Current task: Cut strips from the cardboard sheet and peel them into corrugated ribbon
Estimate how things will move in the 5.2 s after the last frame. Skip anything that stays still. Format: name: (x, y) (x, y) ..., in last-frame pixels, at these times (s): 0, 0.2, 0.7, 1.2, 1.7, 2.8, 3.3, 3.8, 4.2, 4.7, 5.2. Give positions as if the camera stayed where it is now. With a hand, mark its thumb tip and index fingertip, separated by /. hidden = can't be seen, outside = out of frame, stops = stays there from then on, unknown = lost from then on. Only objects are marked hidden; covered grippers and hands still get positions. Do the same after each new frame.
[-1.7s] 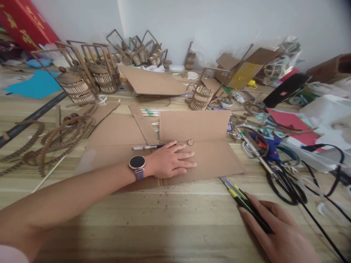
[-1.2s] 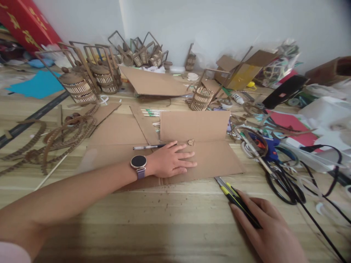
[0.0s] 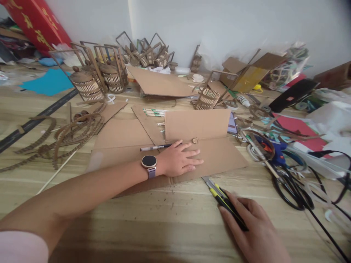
yellow and black utility knife: (225, 202) (224, 193) (221, 200) (213, 199) (206, 200) (203, 202) (201, 208) (192, 209) (196, 211) (179, 223) (173, 223)
left hand: (196, 168)/(202, 162) (189, 168)/(195, 162) (170, 173)/(180, 166) (170, 173)/(179, 165) (170, 173)/(180, 165) (146, 182)/(158, 170) (146, 181)/(158, 170) (146, 181)/(158, 169) (152, 183)/(163, 171) (153, 183)/(164, 171) (134, 182)/(149, 173)
right hand: (223, 208)/(223, 192) (222, 198)/(222, 184) (218, 202)/(218, 187) (210, 204)/(210, 188) (204, 208)/(205, 189) (201, 210)/(203, 190) (197, 213)/(199, 193) (189, 216)/(191, 194) (194, 221)/(194, 196) (178, 233)/(178, 204) (170, 238)/(173, 206)

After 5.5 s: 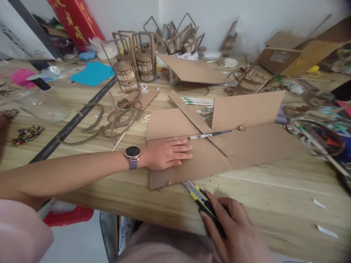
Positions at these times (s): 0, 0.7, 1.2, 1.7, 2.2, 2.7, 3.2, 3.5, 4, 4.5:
yellow and black utility knife: (205, 206) (184, 209) (182, 209) (177, 214) (164, 217) (205, 206) (249, 138) stops
large creased cardboard sheet: (220, 142) (220, 142) (220, 142) (220, 142) (220, 142) (220, 142) (220, 142) (220, 142) (225, 132) (220, 128)
narrow cardboard strip: hidden hidden hidden hidden hidden hidden hidden hidden (220, 169) (232, 184)
left hand: (181, 163)/(191, 156) (181, 161)/(191, 155) (181, 161)/(191, 155) (181, 160)/(191, 155) (180, 160)/(192, 155) (179, 158)/(188, 152) (160, 188)/(163, 163) (151, 162)/(153, 152) (157, 138)/(155, 135) (157, 131)/(156, 130)
right hand: (205, 216)/(205, 190) (188, 214)/(188, 191) (189, 215)/(188, 191) (183, 220)/(183, 196) (175, 219)/(174, 197) (212, 209)/(204, 184) (253, 136)/(248, 132) (279, 148)/(271, 150) (241, 184)/(226, 177) (230, 181)/(228, 186)

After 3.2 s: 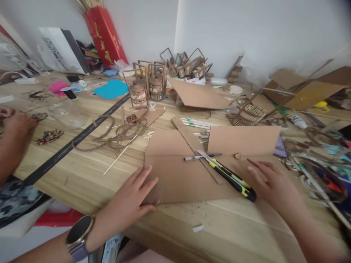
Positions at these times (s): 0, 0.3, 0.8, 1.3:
narrow cardboard strip: hidden hidden (210, 196) (218, 214)
left hand: (151, 206)/(157, 180) (146, 179)/(149, 168) (154, 157)/(154, 153) (155, 151)/(155, 149)
right hand: (245, 168)/(244, 163) (268, 185)/(264, 185) (228, 216)/(215, 206) (217, 211)/(215, 216)

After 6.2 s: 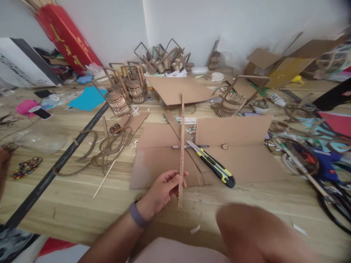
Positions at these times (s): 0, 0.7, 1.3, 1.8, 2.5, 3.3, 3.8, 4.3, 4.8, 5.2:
narrow cardboard strip: (182, 151) (185, 142) (185, 142) (185, 142) (189, 146) (194, 150) (191, 148) (186, 145) (185, 144) (188, 144)
left hand: (183, 175)/(187, 176) (187, 182)/(190, 177) (189, 185)/(186, 180) (188, 183)/(186, 178) (183, 195)/(184, 200) (188, 193)/(191, 199) (197, 196)/(192, 195) (188, 186)/(186, 196) (189, 185)/(188, 181) (189, 181)/(193, 177)
right hand: (203, 217)/(211, 206) (185, 194)/(187, 195) (186, 191)/(185, 198) (187, 191)/(185, 198) (189, 191)/(186, 197) (200, 189)/(200, 195) (197, 191)/(197, 194) (196, 185)/(195, 188) (193, 186)/(190, 188) (192, 186)/(187, 186)

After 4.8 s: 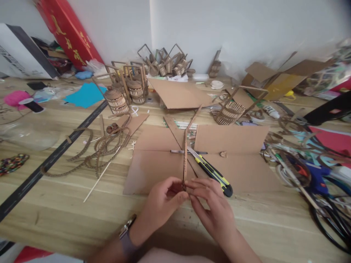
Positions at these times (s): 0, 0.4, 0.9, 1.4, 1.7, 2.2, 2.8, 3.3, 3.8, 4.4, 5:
narrow cardboard strip: (185, 149) (189, 149) (192, 150) (191, 149) (190, 151) (189, 153) (190, 152) (191, 153) stops
left hand: (189, 193)/(187, 187) (188, 188)/(192, 184) (189, 191)/(192, 191) (187, 187)/(191, 194) (190, 191)/(193, 201) (192, 196)/(196, 197) (189, 191)/(191, 201) (191, 195)/(196, 201) (190, 190)/(194, 195) (192, 193)/(198, 203) (191, 192)/(195, 199)
right hand: (193, 194)/(190, 196) (191, 194)/(187, 193) (198, 189)/(199, 193) (189, 191)/(187, 189) (193, 192)/(190, 192) (199, 189)/(194, 189) (192, 193)/(188, 192) (199, 187)/(196, 187) (191, 192)/(186, 192) (200, 188)/(198, 186) (192, 193)/(189, 191)

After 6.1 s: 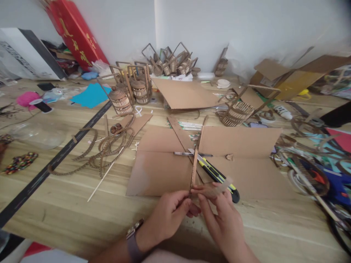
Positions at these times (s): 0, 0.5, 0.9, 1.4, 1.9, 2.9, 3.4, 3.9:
narrow cardboard strip: (195, 160) (194, 161) (194, 161) (195, 163) (192, 163) (190, 166) stops

